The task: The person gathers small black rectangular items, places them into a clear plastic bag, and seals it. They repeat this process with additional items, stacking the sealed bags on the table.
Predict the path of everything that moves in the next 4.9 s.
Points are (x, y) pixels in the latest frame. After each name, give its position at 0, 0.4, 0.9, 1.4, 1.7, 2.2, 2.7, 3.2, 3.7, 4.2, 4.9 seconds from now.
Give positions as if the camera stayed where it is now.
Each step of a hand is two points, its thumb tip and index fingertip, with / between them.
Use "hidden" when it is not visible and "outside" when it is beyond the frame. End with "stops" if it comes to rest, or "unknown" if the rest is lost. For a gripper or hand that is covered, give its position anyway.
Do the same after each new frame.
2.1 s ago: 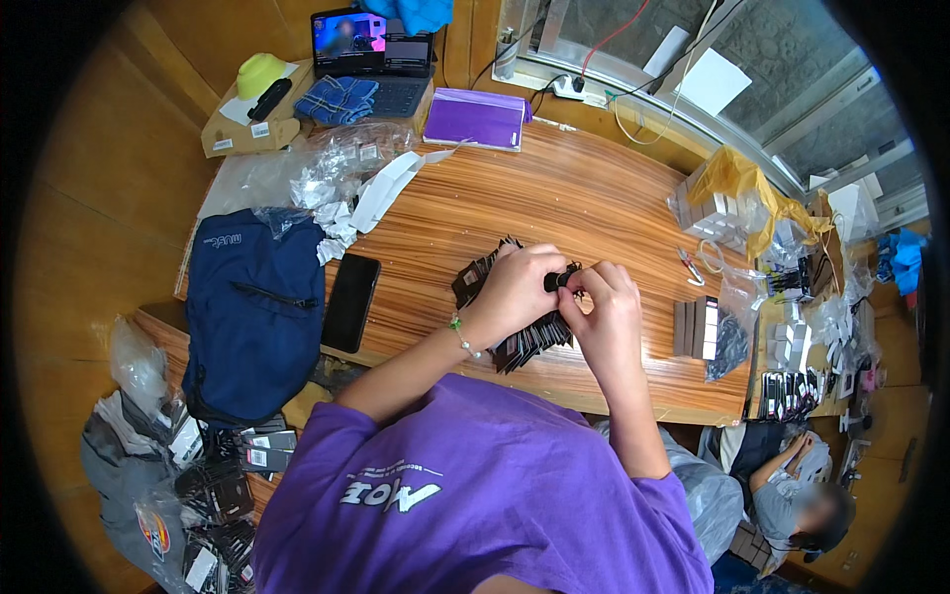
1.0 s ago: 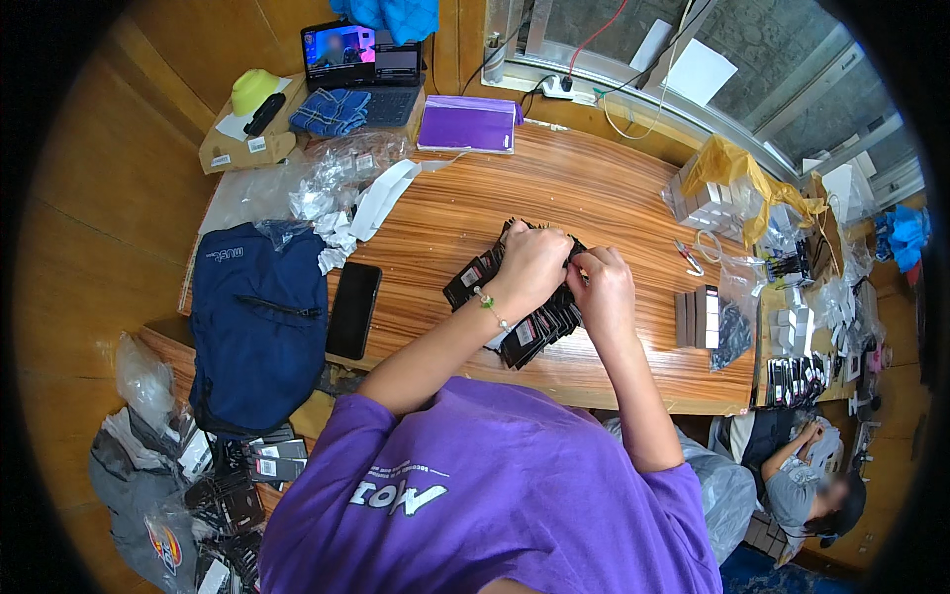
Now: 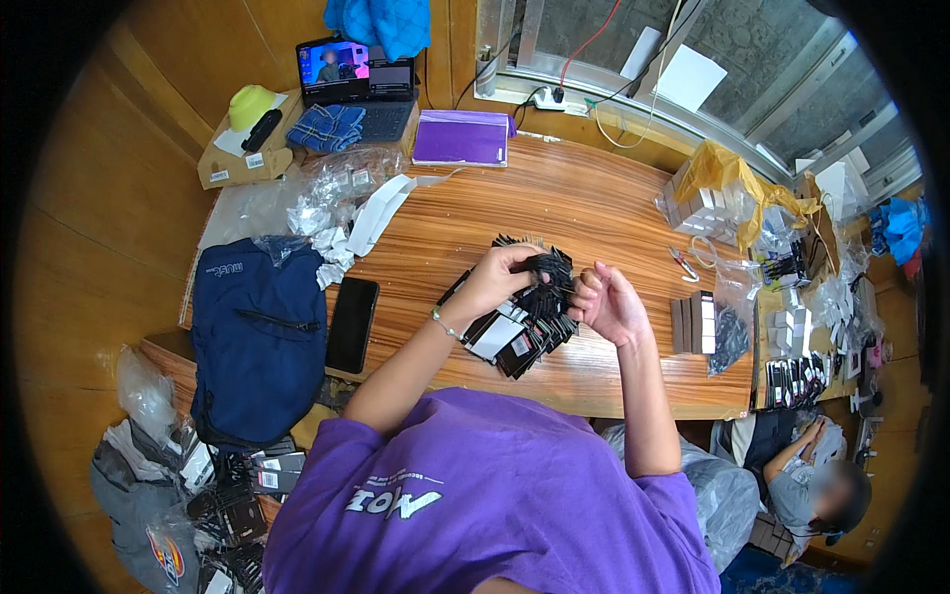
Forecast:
left hand: (548, 281)/(554, 263) (540, 316)/(544, 294) (545, 287)/(545, 277) (523, 284)/(537, 281) (534, 285)/(539, 261) (517, 265)/(528, 267) (513, 235)/(516, 257) (526, 239)/(520, 255) (549, 281)/(528, 272) (541, 311)/(542, 282) (535, 303)/(534, 276)
right hand: (600, 258)/(605, 289) (598, 261)/(563, 263) (588, 269)/(552, 265) (586, 271)/(553, 264) (584, 269)/(556, 261) (570, 279)/(550, 262) (569, 277)/(552, 262) (571, 287)/(591, 295) (574, 261)/(601, 292) (592, 263)/(585, 276) (570, 275)/(558, 256)

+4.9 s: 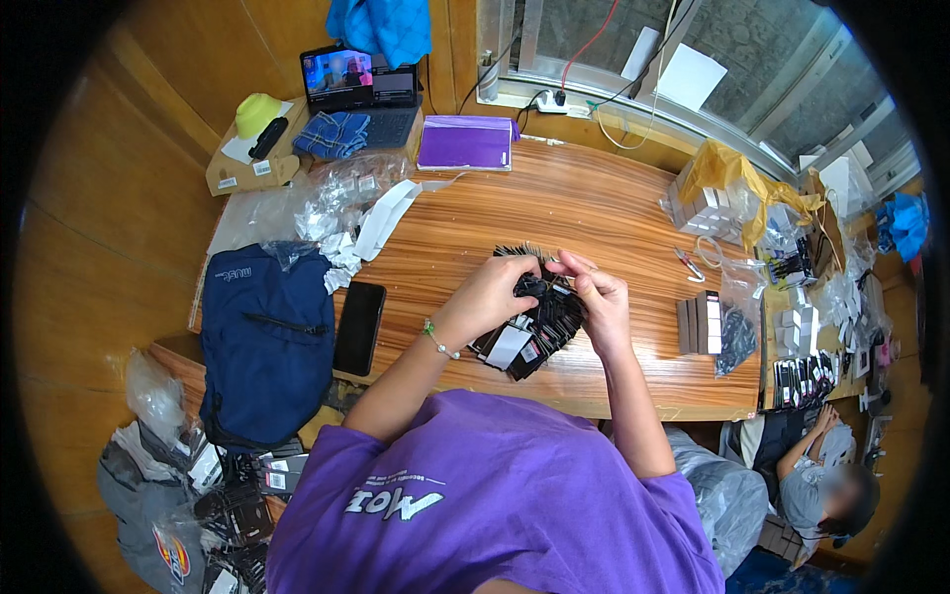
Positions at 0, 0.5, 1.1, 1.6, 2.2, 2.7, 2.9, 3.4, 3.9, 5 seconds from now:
bundle of black hang tags with strings: (527, 321) (526, 321) (520, 319) (511, 321) (507, 319) (507, 319) (509, 320) (512, 320) (512, 319) (510, 344)
left hand: (538, 304)/(537, 278) (531, 313)/(528, 287) (528, 293)/(523, 280) (531, 289)/(531, 281) (526, 273)/(528, 272) (528, 275)/(524, 277) (532, 289)/(527, 280) (532, 274)/(532, 272) (472, 271)/(471, 272) (533, 321)/(535, 314)
right hand: (572, 276)/(560, 257) (555, 286)/(552, 262) (540, 304)/(548, 266) (525, 300)/(535, 268) (526, 295)/(536, 278) (530, 286)/(535, 286) (532, 284)/(533, 285) (535, 288)/(537, 287) (538, 291)/(542, 289) (540, 321)/(538, 307)

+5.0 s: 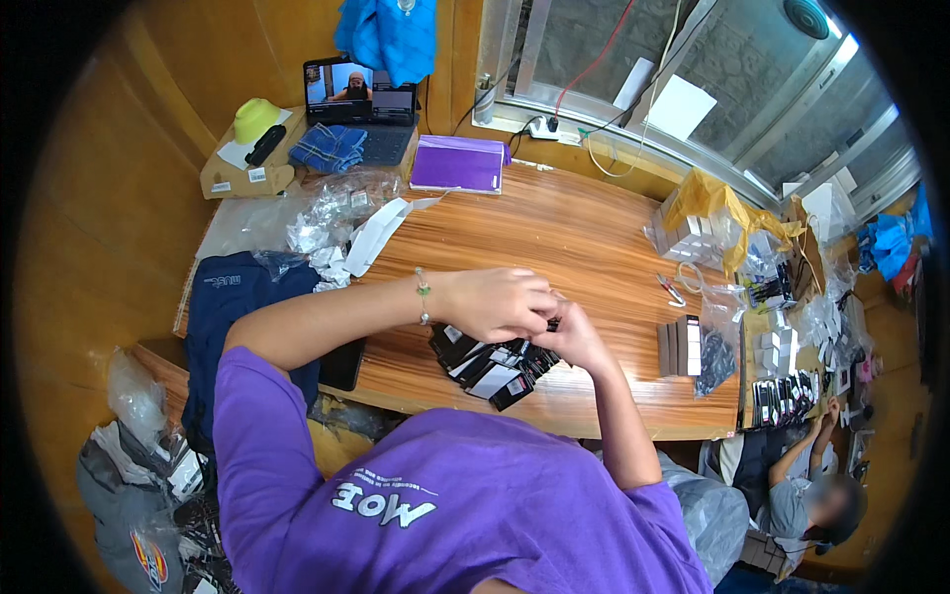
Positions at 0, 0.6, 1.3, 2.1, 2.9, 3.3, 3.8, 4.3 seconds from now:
bundle of black hang tags with strings: (496, 356) (494, 342) (503, 340) (512, 339) (514, 334) (505, 323) (505, 325) (538, 331)
left hand: (519, 335)/(521, 327) (495, 322)/(480, 310) (492, 328)/(482, 319) (499, 331)/(490, 320) (528, 318)/(525, 285) (528, 271)/(533, 275) (527, 252)/(519, 279) (572, 305)/(577, 268)
right hand: (525, 334)/(524, 321) (526, 324)/(525, 315) (537, 319)/(539, 311) (552, 313)/(548, 285) (528, 296)/(529, 272) (524, 302)/(532, 275) (510, 303)/(511, 289) (537, 310)/(540, 289)

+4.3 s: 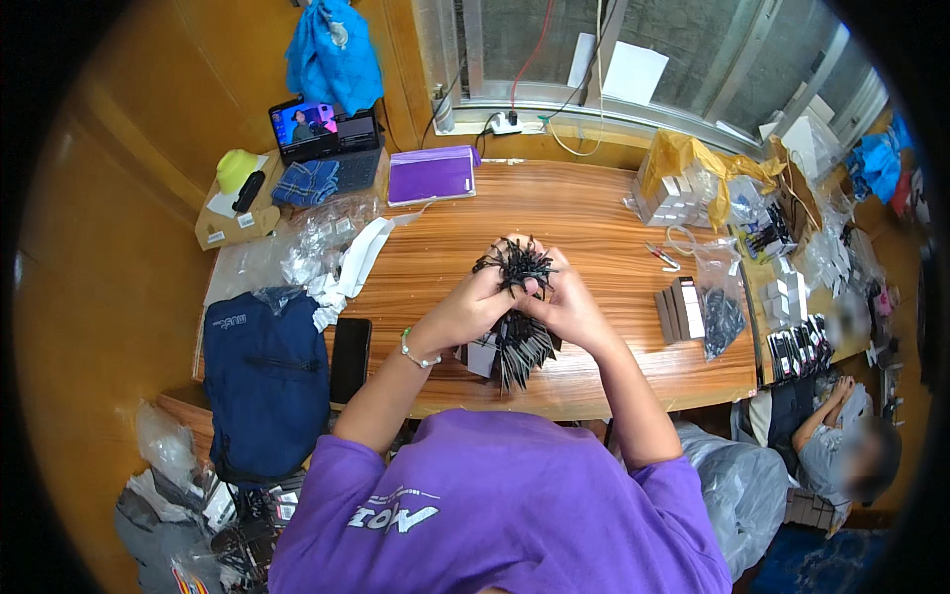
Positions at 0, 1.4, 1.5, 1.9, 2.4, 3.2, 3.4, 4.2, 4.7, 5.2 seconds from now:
bundle of black hang tags with strings: (515, 324) (592, 345) (593, 333) (534, 333) (494, 361) (510, 372) (531, 357) (564, 334) stops
left hand: (539, 292)/(541, 255) (578, 269)/(600, 280) (556, 242)/(574, 240) (506, 287)/(525, 259) (432, 322)/(452, 308) (349, 413)/(356, 407) (343, 420)/(351, 415) (295, 431)/(301, 433) (197, 459)/(191, 463) (190, 483)/(187, 485)
right hand: (513, 303)/(514, 283) (650, 310)/(647, 300) (644, 309)/(643, 299) (559, 297)/(549, 284) (517, 326)/(505, 318) (559, 329)/(553, 323) (592, 313)/(589, 309) (707, 269)/(707, 259) (689, 289)/(688, 274) (641, 267)/(640, 256)

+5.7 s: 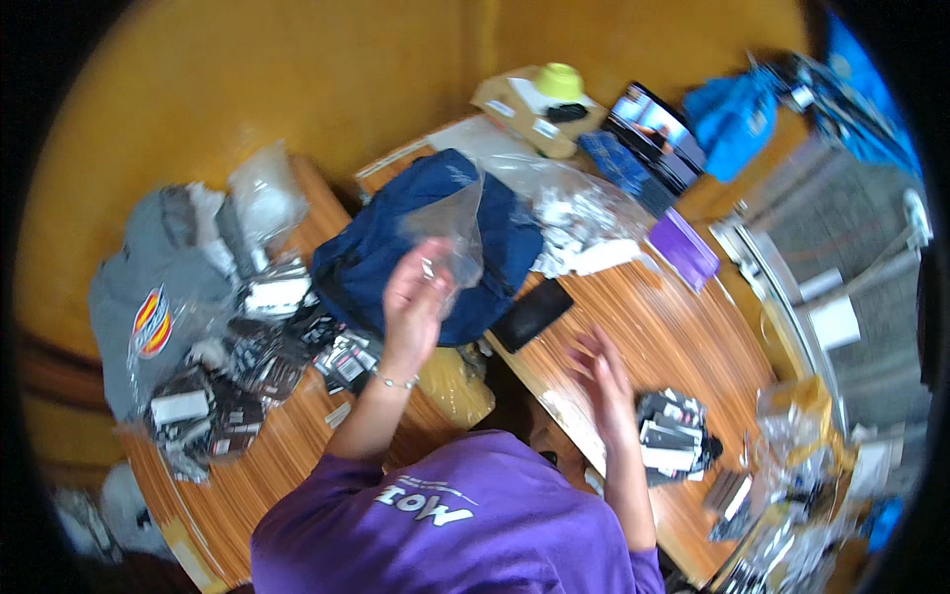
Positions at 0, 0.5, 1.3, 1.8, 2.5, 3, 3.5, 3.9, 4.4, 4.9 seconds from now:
clear plastic bag: (445, 241) (656, 343) (689, 390) (685, 400) (671, 414) (695, 416) (673, 436) (668, 414) (679, 425) (642, 401)
left hand: (443, 281)/(437, 247) (554, 374)/(548, 346) (681, 363)/(677, 366) (705, 379)/(701, 362) (668, 387)/(672, 379) (671, 373)/(668, 361) (646, 417)/(651, 400) (652, 379)/(657, 381) (651, 448)/(651, 439) (618, 385)/(629, 359)
right hand: (611, 356)/(595, 333) (677, 371)/(668, 365) (709, 425)/(702, 416) (689, 402)/(684, 391) (686, 440)/(684, 426) (700, 455)/(743, 438) (711, 434)/(714, 424) (684, 453)/(694, 440) (697, 427)/(721, 402) (665, 437)/(671, 417)

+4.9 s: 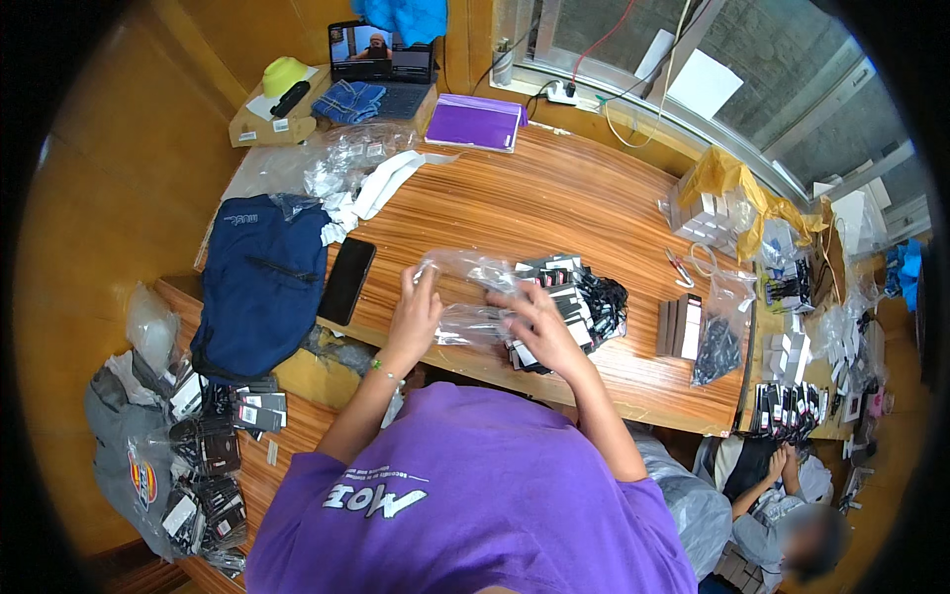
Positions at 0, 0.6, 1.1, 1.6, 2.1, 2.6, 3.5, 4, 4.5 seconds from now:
bundle of black hang tags with strings: (563, 309) (556, 313) (557, 314) (559, 313) (552, 315) (550, 316) (624, 332) (609, 310) (595, 309)
clear plastic bag: (468, 297) (450, 298) (437, 299) (436, 290) (440, 282) (433, 278) (520, 328) (535, 361) (512, 328)
left hand: (436, 296)/(431, 266) (425, 311)/(413, 279) (417, 321)/(402, 291) (417, 316)/(406, 285) (425, 314)/(413, 282) (420, 310)/(411, 281) (513, 344)/(513, 301) (501, 383)/(517, 374) (499, 363)/(517, 353)
right hand: (521, 318)/(512, 294) (629, 308)/(613, 292) (641, 310)/(635, 299) (646, 311)/(643, 297) (620, 317)/(616, 307) (617, 308)/(621, 298) (691, 314)/(692, 309) (679, 291)/(680, 285) (663, 286)/(663, 281)

